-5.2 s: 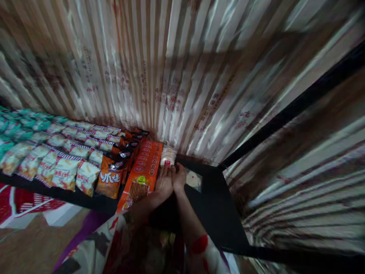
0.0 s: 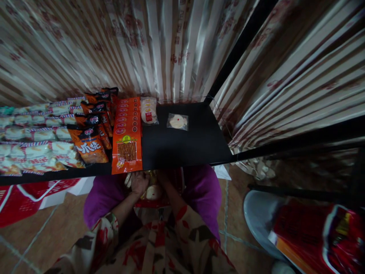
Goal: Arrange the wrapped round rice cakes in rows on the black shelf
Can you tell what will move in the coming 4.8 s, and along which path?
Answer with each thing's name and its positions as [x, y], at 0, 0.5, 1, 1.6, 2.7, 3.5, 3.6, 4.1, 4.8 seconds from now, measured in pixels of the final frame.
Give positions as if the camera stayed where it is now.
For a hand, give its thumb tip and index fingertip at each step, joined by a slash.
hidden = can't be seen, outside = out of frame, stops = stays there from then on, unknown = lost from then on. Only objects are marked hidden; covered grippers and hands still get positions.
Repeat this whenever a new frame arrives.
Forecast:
wrapped round white rice cake with red label: hidden hidden hidden hidden hidden [158, 192] [157, 193] [158, 190] [156, 178]
left hand: [147, 175]/[146, 175] [150, 181]/[152, 178] [152, 184]/[149, 178] [153, 190]/[151, 177] [163, 190]/[165, 181] [152, 183]/[155, 184] [151, 184]/[154, 185] [149, 180]/[153, 181] [147, 175]/[151, 174]

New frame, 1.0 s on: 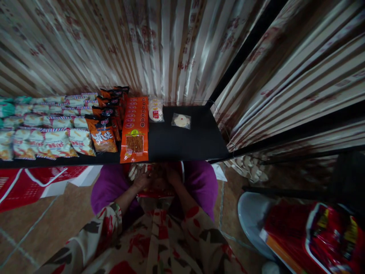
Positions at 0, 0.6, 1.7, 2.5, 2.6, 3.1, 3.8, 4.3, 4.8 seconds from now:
wrapped round white rice cake with red label: hidden hidden hidden [161, 182] [161, 182] [163, 178] [163, 165] [163, 157] [157, 154]
left hand: [154, 177]/[152, 172] [155, 183]/[153, 171] [165, 183]/[167, 175] [156, 173]/[158, 176] [156, 174]/[158, 176] [156, 169]/[158, 171] [155, 162]/[158, 163] [152, 155]/[152, 155] [149, 149]/[148, 146]
right hand: [168, 171]/[165, 167] [151, 172]/[150, 170] [166, 187]/[164, 186] [163, 177]/[163, 173] [163, 176]/[163, 175] [166, 170]/[164, 169] [166, 167]/[164, 162] [170, 164]/[165, 161] [167, 165]/[163, 155]

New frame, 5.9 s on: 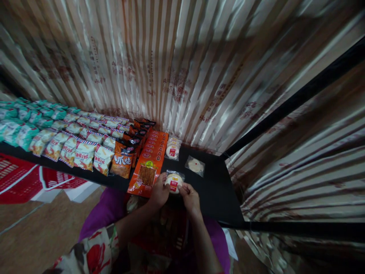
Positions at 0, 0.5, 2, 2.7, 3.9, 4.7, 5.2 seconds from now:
wrapped round white rice cake with red label: [174, 183] [174, 173] [172, 155] stops
left hand: [167, 185]/[167, 174] [172, 188]/[170, 173] [173, 167]/[172, 159] [173, 165]/[172, 157] [174, 168]/[171, 160] [174, 184]/[178, 184] [168, 210]/[172, 204]
right hand: [178, 185]/[179, 185] [179, 175]/[179, 174] [178, 159]/[178, 158] [176, 159]/[178, 156] unknown

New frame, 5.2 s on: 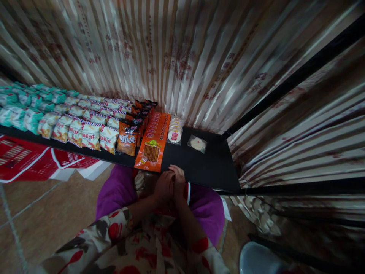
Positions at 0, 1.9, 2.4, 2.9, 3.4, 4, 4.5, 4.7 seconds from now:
wrapped round white rice cake with red label: hidden hidden hidden hidden [173, 186] [175, 176] [176, 169] [176, 168]
left hand: [172, 180]/[176, 176] [156, 186]/[160, 181] [156, 188]/[162, 180] unknown

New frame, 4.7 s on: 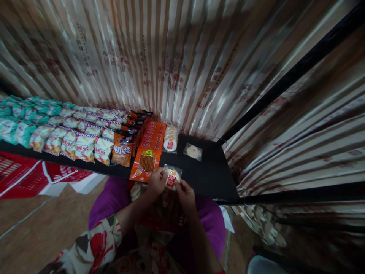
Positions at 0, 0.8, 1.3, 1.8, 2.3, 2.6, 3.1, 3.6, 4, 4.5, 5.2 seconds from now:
wrapped round white rice cake with red label: [172, 178] [172, 167] [171, 159] [170, 152] stops
left hand: [166, 172]/[167, 174] [164, 170]/[167, 164] [168, 169]/[169, 161] [170, 169]/[172, 158] [170, 165]/[170, 156] [170, 164]/[170, 155] [170, 163]/[170, 155] [170, 164]/[170, 154] [170, 164]/[170, 154] [172, 166]/[172, 156] [172, 167]/[174, 158]
right hand: [175, 181]/[173, 182] [176, 169]/[176, 167] [176, 162]/[175, 160] [175, 155]/[175, 153] [175, 153]/[176, 150] [175, 152]/[176, 150] [175, 151]/[176, 149] [175, 151]/[177, 148] [175, 151]/[177, 148] [175, 151]/[176, 149] [178, 154]/[178, 150]

